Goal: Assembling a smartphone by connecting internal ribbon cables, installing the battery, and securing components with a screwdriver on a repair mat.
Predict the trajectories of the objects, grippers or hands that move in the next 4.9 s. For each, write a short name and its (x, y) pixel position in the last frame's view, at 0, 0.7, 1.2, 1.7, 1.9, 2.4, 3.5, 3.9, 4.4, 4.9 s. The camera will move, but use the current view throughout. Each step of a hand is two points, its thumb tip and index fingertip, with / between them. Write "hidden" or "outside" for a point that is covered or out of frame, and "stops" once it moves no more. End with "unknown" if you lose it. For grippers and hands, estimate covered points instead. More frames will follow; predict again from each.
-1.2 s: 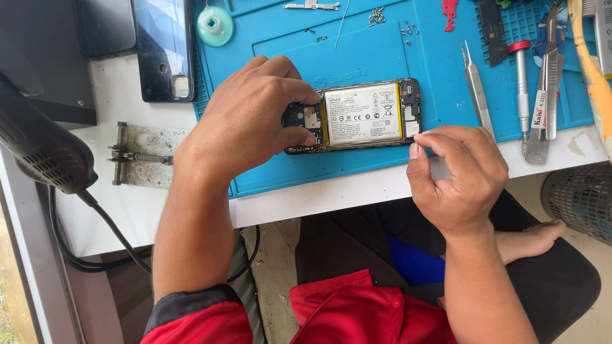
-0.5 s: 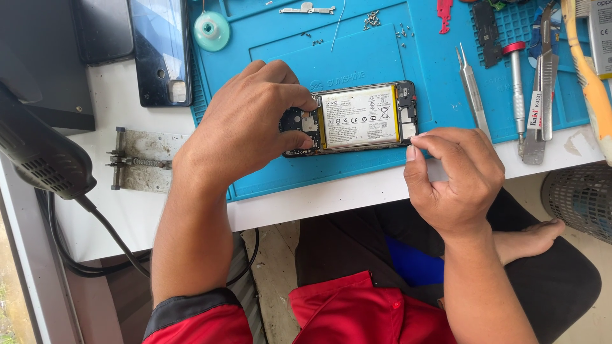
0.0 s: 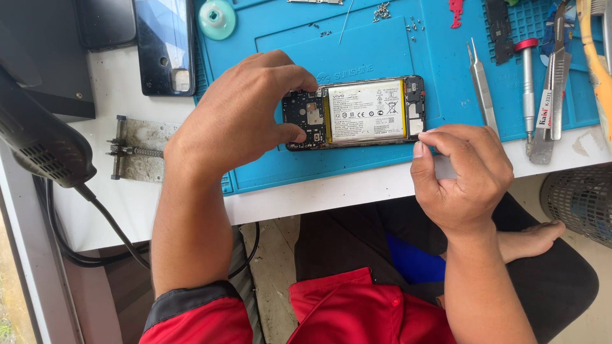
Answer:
silver precision screwdriver with red cap: (529, 93) (529, 93) (529, 93) (529, 93) (529, 93) (524, 71) (365, 8) (365, 7) (367, 5) (372, 11)
left hand: (295, 138)/(309, 86) (292, 141)/(280, 95) (291, 142)/(279, 100) (317, 45)/(279, 68) (313, 25)/(273, 61) (298, 20)/(268, 57) (284, 11)/(265, 55) (288, 14)/(269, 57) (294, 14)/(269, 58) (295, 14)/(269, 57)
right hand: (422, 141)/(424, 138) (424, 141)/(425, 136) (425, 140)/(426, 137) (447, 148)/(444, 140) (525, 99)/(527, 83) (525, 85)/(527, 98) outside outside outside outside

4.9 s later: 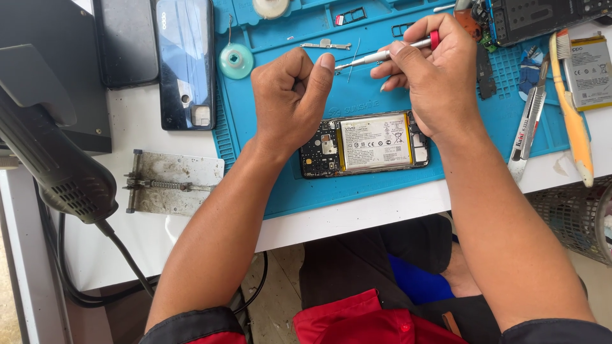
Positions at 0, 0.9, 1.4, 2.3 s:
silver precision screwdriver with red cap: (386, 54) (448, 86) (459, 108) (465, 114)
tiny screw: (337, 68) (378, 93) (386, 106) (391, 112)
left hand: (328, 58)/(301, 94) (365, 103)/(375, 90) (384, 115)/(380, 109) (385, 117)/(388, 113)
right hand: (393, 41)/(405, 37) (445, 89)/(479, 65) (463, 112)/(503, 93) (466, 116)/(497, 103)

